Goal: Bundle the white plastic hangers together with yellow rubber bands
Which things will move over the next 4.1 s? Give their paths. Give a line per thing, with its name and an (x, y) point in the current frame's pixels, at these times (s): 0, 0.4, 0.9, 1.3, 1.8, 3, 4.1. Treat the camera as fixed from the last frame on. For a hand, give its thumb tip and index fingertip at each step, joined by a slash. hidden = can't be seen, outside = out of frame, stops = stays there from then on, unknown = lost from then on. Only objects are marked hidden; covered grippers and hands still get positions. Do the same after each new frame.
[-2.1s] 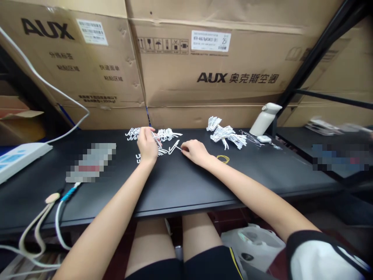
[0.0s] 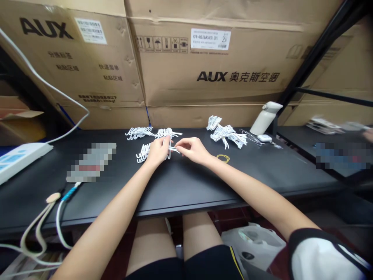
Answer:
right hand: (178, 148)/(176, 151) (178, 147)/(176, 148) (175, 151)/(179, 157) (174, 149)/(182, 158) (174, 151)/(182, 160) (179, 150)/(183, 153) (179, 150)/(178, 154)

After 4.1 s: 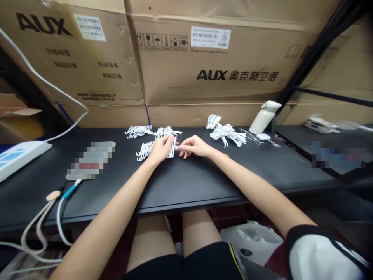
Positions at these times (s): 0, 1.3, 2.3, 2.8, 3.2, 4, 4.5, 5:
bunch of white plastic hangers: (172, 148) (173, 150) (171, 149) (172, 148) (171, 148) (172, 147) (172, 144) (156, 136)
left hand: (175, 136)/(177, 141) (174, 139)/(174, 149) (174, 140)/(177, 142) (174, 138)/(177, 141) (174, 138)/(178, 140) (179, 137)/(178, 137) (178, 138)/(181, 138) (150, 122)/(156, 125)
right hand: (178, 148)/(178, 152) (179, 150)/(181, 154) (177, 150)/(178, 156) (179, 146)/(179, 152) (177, 147)/(179, 153) (176, 150)/(180, 156) (176, 149)/(179, 154) (167, 163)/(164, 148)

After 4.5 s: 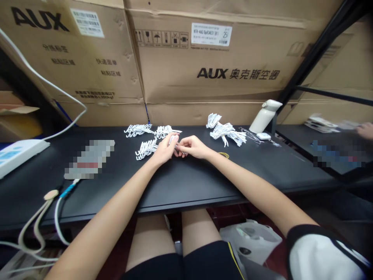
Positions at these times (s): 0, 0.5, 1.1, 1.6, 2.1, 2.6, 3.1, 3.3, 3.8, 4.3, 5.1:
bunch of white plastic hangers: (172, 143) (155, 135) (157, 138) (160, 139) (163, 139) (165, 138) (167, 139) (168, 139) (167, 139) (166, 141) (171, 144)
white plastic hanger: hidden hidden (166, 147) (168, 148) (174, 148) (179, 132) (171, 135) (170, 136) (170, 135) hidden hidden
left hand: (178, 137)/(181, 137) (149, 120)/(155, 123) (153, 123)/(158, 126) (162, 127)/(165, 130) (163, 128)/(165, 131) (163, 128)/(166, 131) (166, 128)/(168, 131) (166, 128)/(170, 128) (170, 126)/(173, 126) (168, 127)/(172, 128) (173, 132)/(176, 133)
right hand: (176, 148)/(179, 153) (167, 162)/(164, 147) (175, 152)/(173, 149) (177, 148)/(176, 145) (183, 145)/(184, 142) (189, 130)/(192, 129) (181, 135)/(185, 134) (180, 136)/(184, 135) (182, 133)/(186, 134) (179, 138)/(182, 137) (176, 143)/(177, 146)

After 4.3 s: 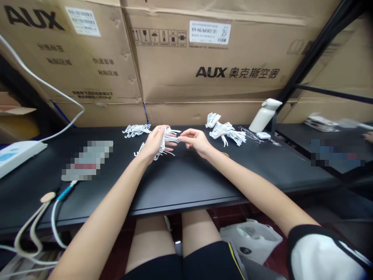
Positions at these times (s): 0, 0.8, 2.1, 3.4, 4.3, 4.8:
bunch of white plastic hangers: (164, 142) (170, 144) (156, 137) (167, 140) (166, 146) (167, 145)
white plastic hanger: hidden hidden (163, 153) (171, 138) hidden hidden
left hand: (166, 127)/(170, 128) (171, 133)/(175, 133) (157, 127)/(160, 130) (167, 131)/(169, 135) (170, 132)/(173, 133) (171, 132)/(175, 133)
right hand: (178, 139)/(181, 138) (175, 143)/(175, 147) (173, 154)/(174, 156) (180, 140)/(182, 142) (178, 145)/(179, 146) (175, 143)/(177, 146)

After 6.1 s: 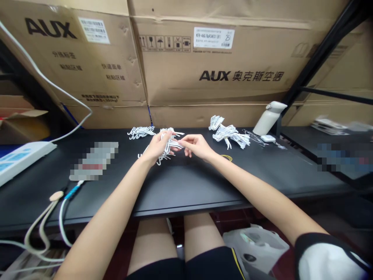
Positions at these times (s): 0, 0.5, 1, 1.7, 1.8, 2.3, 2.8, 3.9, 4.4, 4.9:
bunch of white plastic hangers: (167, 148) (167, 147) (167, 149) (154, 143) (154, 143) (155, 144) (164, 142) (168, 150) (169, 151) (170, 152)
white plastic hanger: hidden hidden hidden hidden hidden (174, 151) (186, 129) hidden hidden hidden
left hand: (173, 133)/(177, 134) (172, 132)/(179, 134) (173, 130)/(179, 137) (148, 126)/(155, 129) (149, 126)/(156, 130) (152, 127)/(158, 132) (163, 127)/(167, 134) (178, 136)/(178, 141) (178, 136)/(179, 141) (180, 138)/(180, 143)
right hand: (177, 143)/(179, 146) (179, 142)/(181, 146) (177, 145)/(180, 149) (176, 148)/(174, 145) (171, 159)/(165, 149) (181, 153)/(177, 151) (190, 136)/(190, 138) (179, 149)/(177, 150) (177, 148)/(179, 149) (173, 146)/(177, 159)

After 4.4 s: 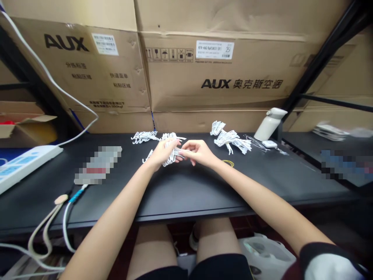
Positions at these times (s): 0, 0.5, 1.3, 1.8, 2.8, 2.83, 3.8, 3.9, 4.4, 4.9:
bunch of white plastic hangers: (172, 156) (173, 157) (173, 154) (175, 152) (164, 144) (161, 141) (156, 142) (156, 142) (160, 142) (171, 152)
white plastic hanger: hidden hidden hidden hidden hidden hidden (184, 152) (187, 150) (190, 135) (188, 131)
left hand: (180, 141)/(181, 146) (182, 143)/(183, 148) (182, 139)/(182, 147) (182, 140)/(185, 153) (164, 130)/(170, 138) (158, 128)/(164, 134) unknown
right hand: (179, 153)/(181, 154) (176, 151)/(180, 164) (179, 147)/(191, 160) (180, 145)/(191, 158) (186, 145)/(182, 153) (184, 147)/(182, 153) (192, 153)/(189, 154) (194, 151)/(193, 152) (195, 141)/(197, 139) (193, 138)/(196, 138)

